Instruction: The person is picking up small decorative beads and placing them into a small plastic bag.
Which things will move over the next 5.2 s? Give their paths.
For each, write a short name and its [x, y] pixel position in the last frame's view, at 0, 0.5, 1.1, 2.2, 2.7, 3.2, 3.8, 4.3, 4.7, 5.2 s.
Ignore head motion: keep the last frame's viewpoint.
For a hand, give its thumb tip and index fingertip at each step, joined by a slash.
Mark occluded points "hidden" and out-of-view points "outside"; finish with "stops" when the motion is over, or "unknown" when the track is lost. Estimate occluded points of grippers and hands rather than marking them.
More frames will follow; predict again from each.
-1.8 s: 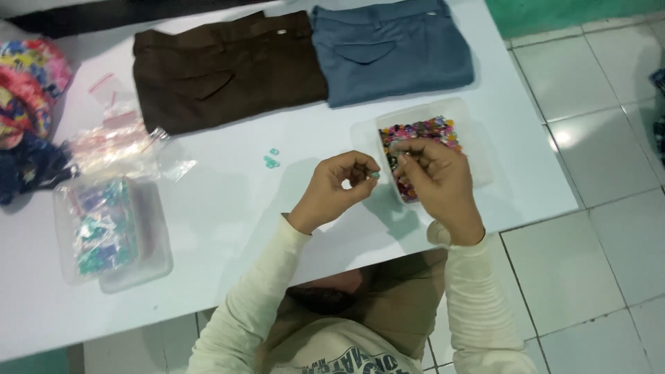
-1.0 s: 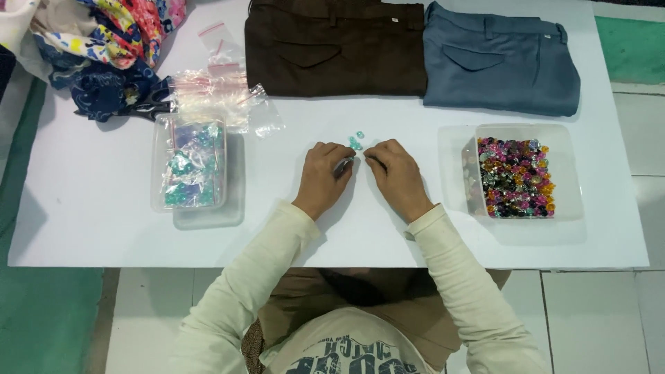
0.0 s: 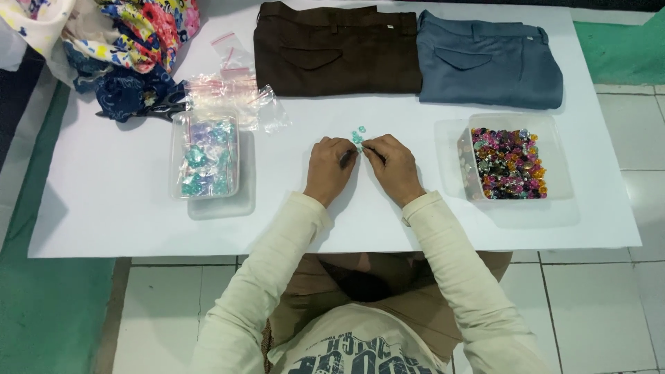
left hand: [354, 155]/[354, 152] [346, 151]/[349, 138] [342, 152]/[352, 132] [497, 177]/[516, 165] [497, 174]/[519, 160] [522, 155]/[519, 160] [504, 153]/[503, 154] [513, 146]/[512, 150] [528, 140]/[536, 137] [499, 143]/[508, 137]
right hand: [367, 148]/[363, 145] [373, 145]/[364, 136] [386, 143]/[366, 128] [437, 222]/[427, 215] [488, 232]/[477, 230] [577, 191]/[570, 179] [553, 176]/[547, 170] [548, 168]/[540, 160] [543, 172]/[534, 165] [542, 161]/[532, 145]

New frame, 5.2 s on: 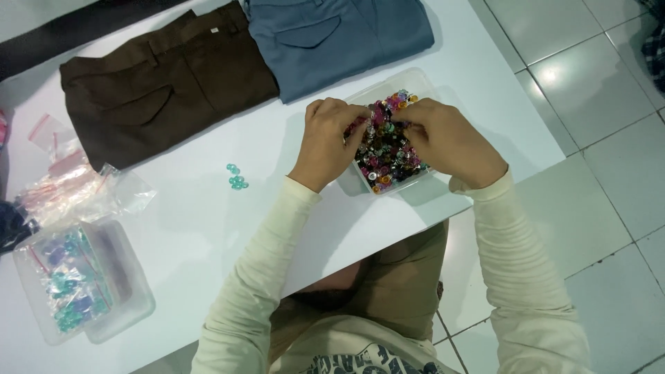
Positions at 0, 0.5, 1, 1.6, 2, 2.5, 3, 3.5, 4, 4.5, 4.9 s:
teal bead: hidden hidden hidden hidden hidden hidden hidden [367, 108] [334, 129] [266, 197] [238, 202]
left hand: [364, 125]/[369, 115] [386, 171]/[393, 149] [356, 149]/[359, 143] [351, 133]/[354, 130] [352, 145]/[358, 136] [353, 142]/[356, 140] [352, 133]/[359, 129] [357, 119]/[366, 112] [322, 143]/[329, 134] [238, 221]/[238, 212] [232, 215]/[233, 210]
right hand: [408, 133]/[395, 116] [410, 145]/[389, 124] [400, 140]/[387, 139] [398, 134]/[383, 130] [406, 119]/[392, 115] [394, 130]/[375, 121] [370, 129]/[377, 130] [374, 114]/[356, 106] [336, 140]/[328, 132] [263, 210]/[254, 202] [237, 209]/[231, 206]

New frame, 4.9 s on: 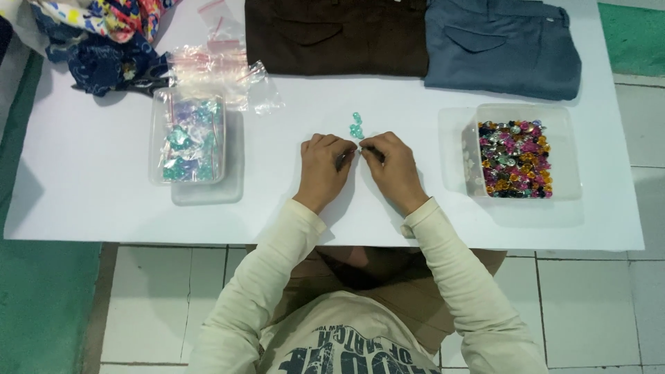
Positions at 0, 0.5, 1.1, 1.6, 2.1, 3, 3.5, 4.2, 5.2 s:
left hand: [350, 155]/[353, 151] [353, 156]/[354, 150] [468, 150]/[481, 145] [495, 174]/[515, 160] [490, 146]/[495, 144] [500, 151]/[501, 157] [495, 161]/[498, 164] [515, 167]/[515, 170] [521, 176]/[524, 178]
right hand: [366, 150]/[361, 145] [364, 151]/[359, 144] [492, 179]/[484, 164] [532, 189]/[521, 193] [543, 169]/[526, 148] [561, 169]/[557, 153] [549, 178]/[548, 157] [579, 164]/[565, 152] [578, 163]/[568, 150]

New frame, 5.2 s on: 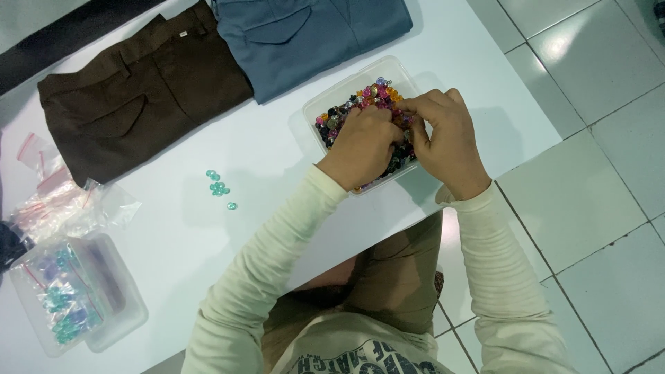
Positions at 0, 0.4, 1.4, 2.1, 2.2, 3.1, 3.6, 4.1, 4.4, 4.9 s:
teal bead: [232, 206] [232, 206] [232, 206] [232, 206] [232, 206] [222, 205] [218, 205] [208, 212] stops
teal bead: hidden hidden hidden [361, 143] [330, 164] [218, 211] [210, 215] stops
left hand: [387, 145]/[390, 146] [374, 143]/[377, 143] [382, 144]/[383, 148] [359, 151]/[361, 141] [330, 169]/[332, 160] [218, 216]/[214, 209] [212, 221]/[205, 213] [210, 216]/[207, 210] [191, 221]/[189, 207] [199, 221]/[197, 204]
right hand: [417, 114]/[398, 109] [414, 116]/[397, 110] [407, 119]/[392, 119] [389, 126]/[377, 119] [334, 174]/[328, 159] [218, 210]/[219, 205] [219, 215]/[213, 205] [211, 217]/[207, 212] [216, 206]/[210, 201] [211, 209]/[199, 206]

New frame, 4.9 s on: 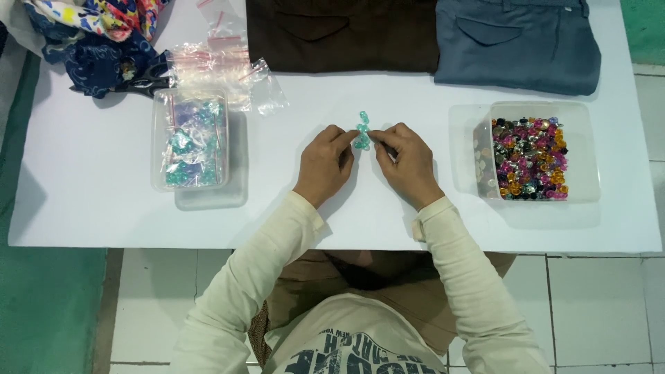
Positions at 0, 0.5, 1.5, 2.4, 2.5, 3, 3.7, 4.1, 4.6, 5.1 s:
small clear zip bag: [267, 89] [267, 89] [267, 86] [371, 56] [369, 56] [363, 60] [364, 73] [360, 65] [374, 68] [389, 65]
left hand: [346, 150]/[356, 134] [346, 130]/[358, 106] [283, 109]/[286, 109] [371, 64]/[371, 62] [369, 63]/[370, 64] [373, 75]/[374, 79] [375, 78]/[376, 86] [373, 78]/[373, 83] [376, 78]/[376, 84] [375, 83]/[378, 80]
right hand: [379, 144]/[368, 136] [380, 138]/[371, 124] [388, 135]/[382, 127] [380, 74]/[374, 70] [379, 72]/[372, 67] [370, 93]/[369, 68] [383, 88]/[376, 71] [375, 90]/[371, 79] [382, 85]/[374, 88] [377, 84]/[377, 83]

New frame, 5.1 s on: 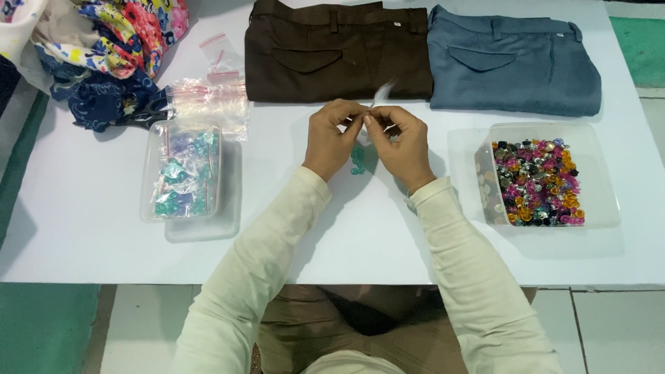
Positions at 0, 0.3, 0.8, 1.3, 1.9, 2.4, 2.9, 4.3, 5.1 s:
small clear zip bag: [379, 98] [357, 96] [360, 99] [360, 94] [353, 108] [357, 116] [355, 115] [333, 121] [334, 126]
left hand: [366, 115]/[369, 112] [365, 122]/[367, 123] [369, 120]/[369, 122] [354, 113]/[352, 114] [360, 124]/[369, 84] [371, 139]/[366, 103] [362, 128]/[357, 104] [350, 126]/[342, 99] [350, 132]/[342, 108]
right hand: [368, 116]/[368, 115] [370, 114]/[369, 117] [377, 111]/[378, 114] [378, 122]/[376, 116] [362, 128]/[357, 126] [371, 122]/[359, 129] [363, 126]/[352, 121] [366, 161]/[362, 157] [357, 173]/[352, 173]

